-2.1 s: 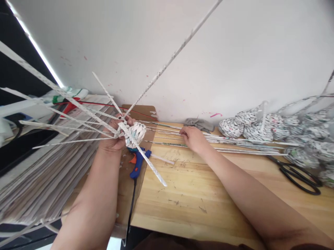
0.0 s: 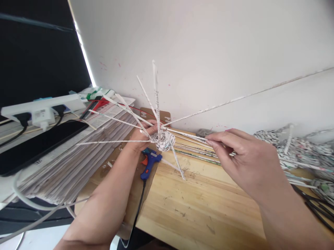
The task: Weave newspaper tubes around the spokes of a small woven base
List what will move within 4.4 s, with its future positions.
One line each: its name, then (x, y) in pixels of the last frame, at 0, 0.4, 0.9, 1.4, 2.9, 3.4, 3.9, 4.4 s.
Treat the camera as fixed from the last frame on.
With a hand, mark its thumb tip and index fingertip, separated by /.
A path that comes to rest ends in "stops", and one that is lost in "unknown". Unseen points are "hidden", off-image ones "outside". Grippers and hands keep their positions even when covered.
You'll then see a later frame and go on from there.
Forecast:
small woven newspaper base with spokes: (165, 140) (166, 140) (171, 141) (173, 141) (177, 149) (177, 150) (174, 146) (178, 149)
long rolled newspaper tube: (230, 149) (230, 149) (249, 155) (249, 154) (258, 148) (262, 133) (264, 143) (263, 143)
left hand: (164, 126)/(161, 126) (166, 126)/(163, 127) (173, 129)/(170, 129) (172, 130)/(169, 128) (180, 138)/(177, 138) (181, 138)/(177, 139) (177, 133)/(173, 134) (182, 136)/(177, 137)
right hand: (214, 142)/(207, 141) (213, 142)/(207, 142) (209, 142)/(205, 141) (208, 145)/(203, 142) (200, 147)/(192, 146) (200, 147)/(192, 147) (203, 142)/(199, 141) (187, 143)/(187, 143)

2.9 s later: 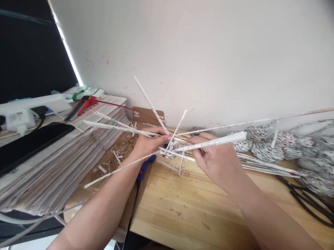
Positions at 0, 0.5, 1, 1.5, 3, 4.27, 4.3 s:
small woven newspaper base with spokes: (170, 149) (171, 149) (167, 145) (171, 148) (181, 165) (190, 171) (190, 171)
long rolled newspaper tube: (248, 144) (251, 128) (253, 139) (252, 139) (287, 165) (273, 133) (273, 132)
left hand: (174, 137)/(170, 137) (174, 137)/(171, 138) (170, 132)/(167, 133) (175, 135)/(171, 136) (187, 150)/(182, 151) (194, 159)/(190, 156) (194, 159)/(190, 156)
right hand: (193, 145)/(186, 144) (194, 145)/(186, 145) (195, 140)/(192, 139) (180, 142)/(181, 141) (219, 159)/(210, 162) (198, 156)/(200, 156) (198, 156)/(200, 155)

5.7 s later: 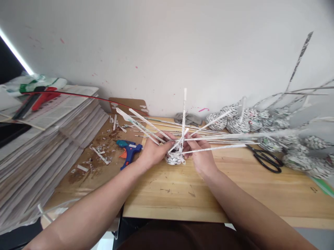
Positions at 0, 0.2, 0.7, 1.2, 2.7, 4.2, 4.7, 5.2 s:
long rolled newspaper tube: (240, 137) (245, 176) (245, 167) (250, 168) (256, 171) (251, 130) (253, 126) (234, 112)
left hand: (176, 142)/(175, 140) (174, 141)/(175, 140) (172, 141)/(173, 140) (171, 153)/(176, 138) (176, 148)/(174, 148) (166, 144)/(171, 143) (174, 145)/(174, 144) (173, 153)/(178, 147)
right hand: (184, 135)/(183, 137) (181, 139)/(182, 132) (177, 142)/(177, 144) (178, 141)/(176, 140) (176, 147)/(174, 145) (170, 151)/(175, 147) (174, 144)/(178, 146) (178, 142)/(184, 146)

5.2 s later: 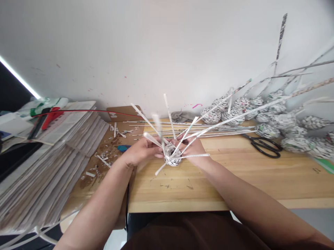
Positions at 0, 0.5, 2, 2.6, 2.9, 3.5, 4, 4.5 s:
long rolled newspaper tube: (218, 105) hidden (220, 111) (216, 74) (205, 79) (214, 83) (223, 122) (223, 130)
left hand: (167, 151)/(171, 145) (168, 151)/(171, 147) (173, 146)/(170, 144) (173, 146)/(170, 144) (173, 146)/(172, 144) (172, 146)/(173, 145) (167, 145)/(170, 144) (171, 146)/(171, 143)

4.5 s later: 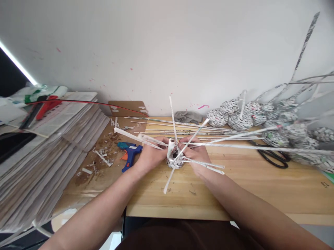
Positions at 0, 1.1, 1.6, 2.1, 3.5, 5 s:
long rolled newspaper tube: (235, 136) (240, 154) (242, 146) (241, 147) (225, 106) (225, 97)
right hand: (177, 143)/(182, 143) (175, 142)/(177, 145) (177, 143)/(180, 146) (175, 144)/(178, 146) (177, 144)/(175, 145) (182, 137)/(186, 138)

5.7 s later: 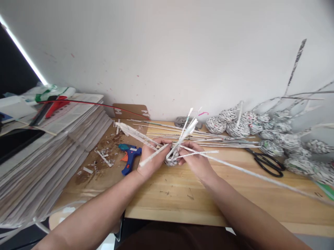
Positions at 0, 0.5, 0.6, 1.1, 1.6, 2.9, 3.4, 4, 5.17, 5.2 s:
small woven newspaper base with spokes: (172, 157) (170, 159) (169, 160) (171, 159) (167, 174) (162, 189) (164, 194) (164, 197) stops
long rolled newspaper tube: (245, 171) (244, 167) (244, 167) (250, 161) (249, 158) (235, 129) (249, 164) (253, 176) (239, 137) (242, 140)
left hand: (172, 145)/(172, 144) (172, 144)/(173, 144) (172, 144)/(173, 144) (168, 160)/(172, 148) (167, 159)/(164, 159) (161, 173)/(158, 173) (165, 177)/(162, 175) (165, 178)/(163, 176) (160, 178)/(163, 177) (160, 178)/(162, 177)
right hand: (175, 147)/(180, 148) (176, 147)/(177, 149) (176, 148)/(177, 150) (177, 148)/(178, 147) (171, 158)/(170, 158) (158, 177)/(163, 175) (169, 175)/(170, 178) (168, 181)/(168, 184) (168, 176)/(167, 181) (168, 177)/(167, 182)

